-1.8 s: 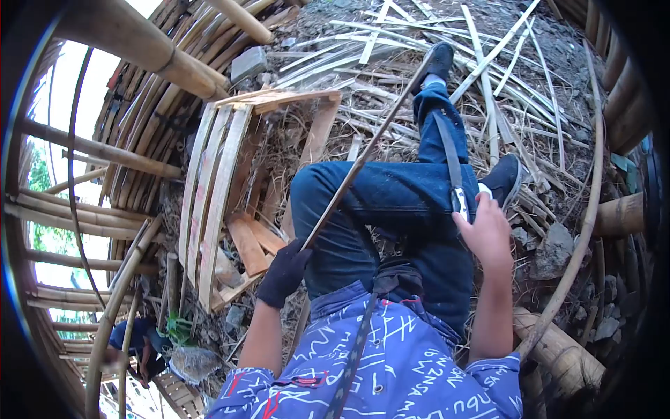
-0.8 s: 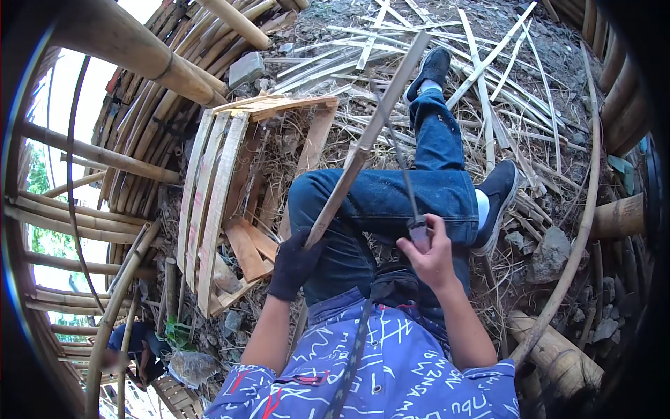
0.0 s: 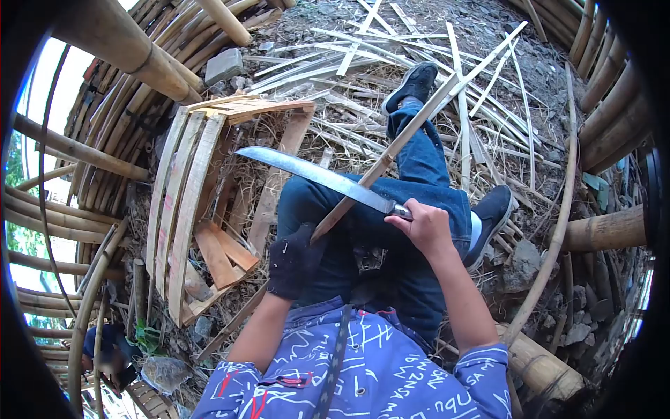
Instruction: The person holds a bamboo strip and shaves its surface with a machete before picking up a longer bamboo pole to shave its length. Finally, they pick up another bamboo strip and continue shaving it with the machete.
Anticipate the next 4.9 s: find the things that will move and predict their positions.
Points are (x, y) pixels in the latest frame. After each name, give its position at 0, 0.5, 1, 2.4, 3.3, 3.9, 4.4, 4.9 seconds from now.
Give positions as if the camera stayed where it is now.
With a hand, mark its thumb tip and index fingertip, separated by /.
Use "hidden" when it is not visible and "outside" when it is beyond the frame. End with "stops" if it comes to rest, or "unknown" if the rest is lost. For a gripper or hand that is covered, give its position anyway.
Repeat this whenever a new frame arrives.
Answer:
machete: (330, 179) (338, 155) (354, 143) (402, 124) (364, 157) (386, 138) (363, 167) (427, 116)
bamboo strip: (340, 209) (353, 202) (362, 198) (383, 206) (374, 200) (377, 200) (374, 202) (378, 199)
left hand: (323, 235)/(315, 231) (338, 227)/(335, 221) (349, 226)/(344, 222) (359, 239)/(357, 233) (361, 227)/(354, 228) stops
right hand: (385, 217)/(411, 213) (392, 202)/(420, 199) (401, 200)/(430, 198) (432, 193)/(454, 201) (411, 200)/(437, 201) (418, 184)/(442, 188) (423, 195)/(447, 196) (445, 168)/(462, 182)

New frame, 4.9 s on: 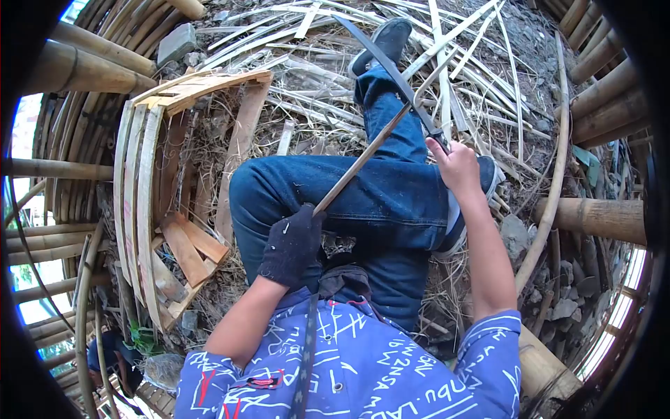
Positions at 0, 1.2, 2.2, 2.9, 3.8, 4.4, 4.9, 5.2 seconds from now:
machete: (399, 81) (418, 94) (422, 81) (444, 72) (411, 139) (328, 136) (328, 130) (331, 131)
bamboo strip: (341, 184) (344, 190) (327, 188) (327, 186) (319, 194) (326, 204) stops
left hand: (320, 214)/(312, 219) (290, 245)/(285, 249) (275, 251)/(267, 256) (275, 249)/(267, 254) (273, 243)/(270, 250) (285, 250)/(276, 257) stops
right hand: (421, 144)/(442, 158) (447, 142)/(468, 154) (463, 132)/(480, 148) (471, 132)/(482, 152) (422, 186)/(427, 207) (388, 179)/(416, 181) stops

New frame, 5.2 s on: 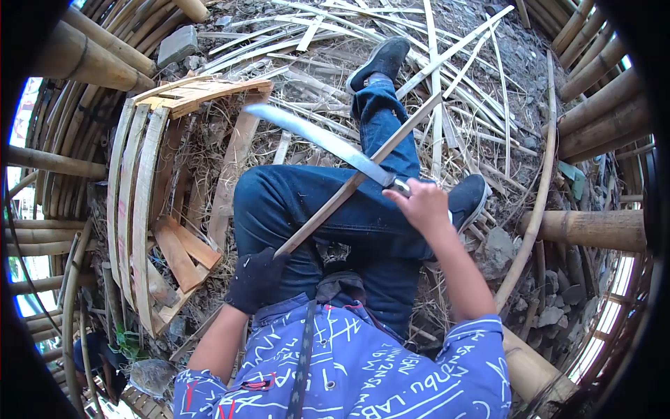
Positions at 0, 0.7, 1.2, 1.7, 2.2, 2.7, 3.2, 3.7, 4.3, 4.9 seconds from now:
machete: (333, 145) (330, 152) (382, 120) (362, 126) (399, 117) (448, 95) (459, 102) (341, 142) (338, 150) (333, 145)
left hand: (286, 257)/(278, 261) (284, 254)/(272, 260) (283, 256)/(274, 262) (280, 257)/(269, 264) (279, 258)/(268, 265) (278, 256)/(267, 263) (279, 254)/(268, 262) (279, 249)/(271, 257) stops
right hand: (383, 193)/(414, 195) (397, 190)/(422, 190) (418, 173)/(440, 180) (421, 175)/(443, 181) (443, 165)/(460, 176) (466, 154)/(479, 169) (473, 162)/(480, 180) (395, 197)/(416, 206) (392, 186)/(416, 187) (391, 180)/(418, 183)

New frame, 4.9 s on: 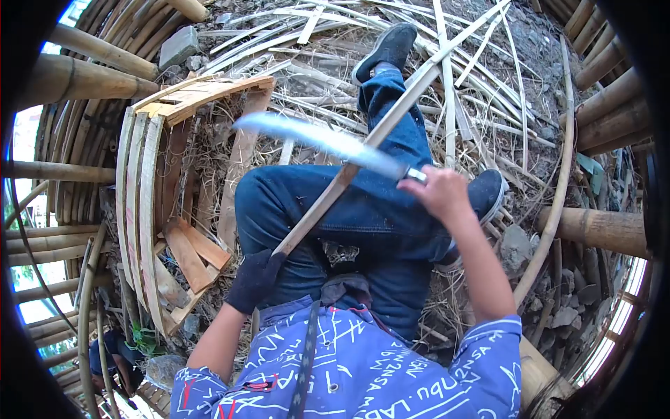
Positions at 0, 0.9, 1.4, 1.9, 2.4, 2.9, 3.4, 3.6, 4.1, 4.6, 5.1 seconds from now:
machete: (335, 144) (365, 105) (368, 109) (400, 77) (396, 84) (413, 73) (409, 59) (424, 78) (418, 72) (417, 109) (443, 103)
bamboo strip: (322, 204) (319, 204) (320, 204) (319, 201) (318, 201) (320, 203) (322, 204) (325, 206) (323, 205) (320, 202) (295, 206)
left hand: (282, 251)/(278, 259) (282, 252)/(276, 258) (280, 251)/(276, 258) (282, 249)/(275, 258) (281, 249)/(276, 256) (283, 250)/(276, 258) (283, 254)/(277, 258) (284, 252)/(278, 258) (282, 253)/(275, 259) (279, 247)/(275, 255) (283, 266)/(271, 258)
right hand: (398, 180)/(429, 181) (410, 163)/(431, 174) (423, 148)/(444, 163) (427, 133)/(446, 147) (434, 133)/(445, 147) (436, 129)/(446, 148) (446, 122)/(460, 140) (450, 125)/(464, 140) (457, 124)/(466, 139) (450, 148)/(468, 163) (464, 145)/(474, 160)

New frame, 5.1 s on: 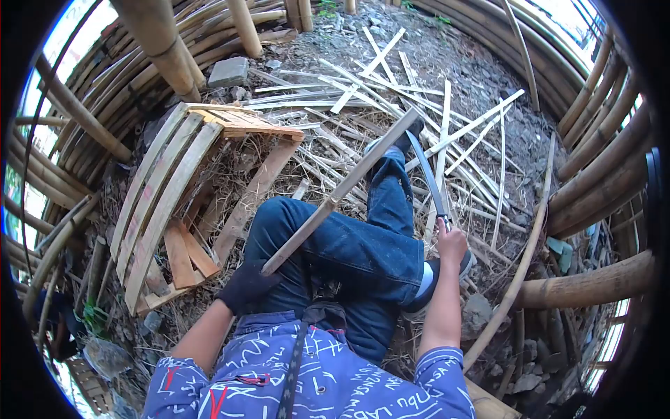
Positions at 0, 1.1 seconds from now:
bamboo strip: (305, 233) (282, 230)
left hand: (281, 277)/(271, 270) (266, 261)/(251, 257)

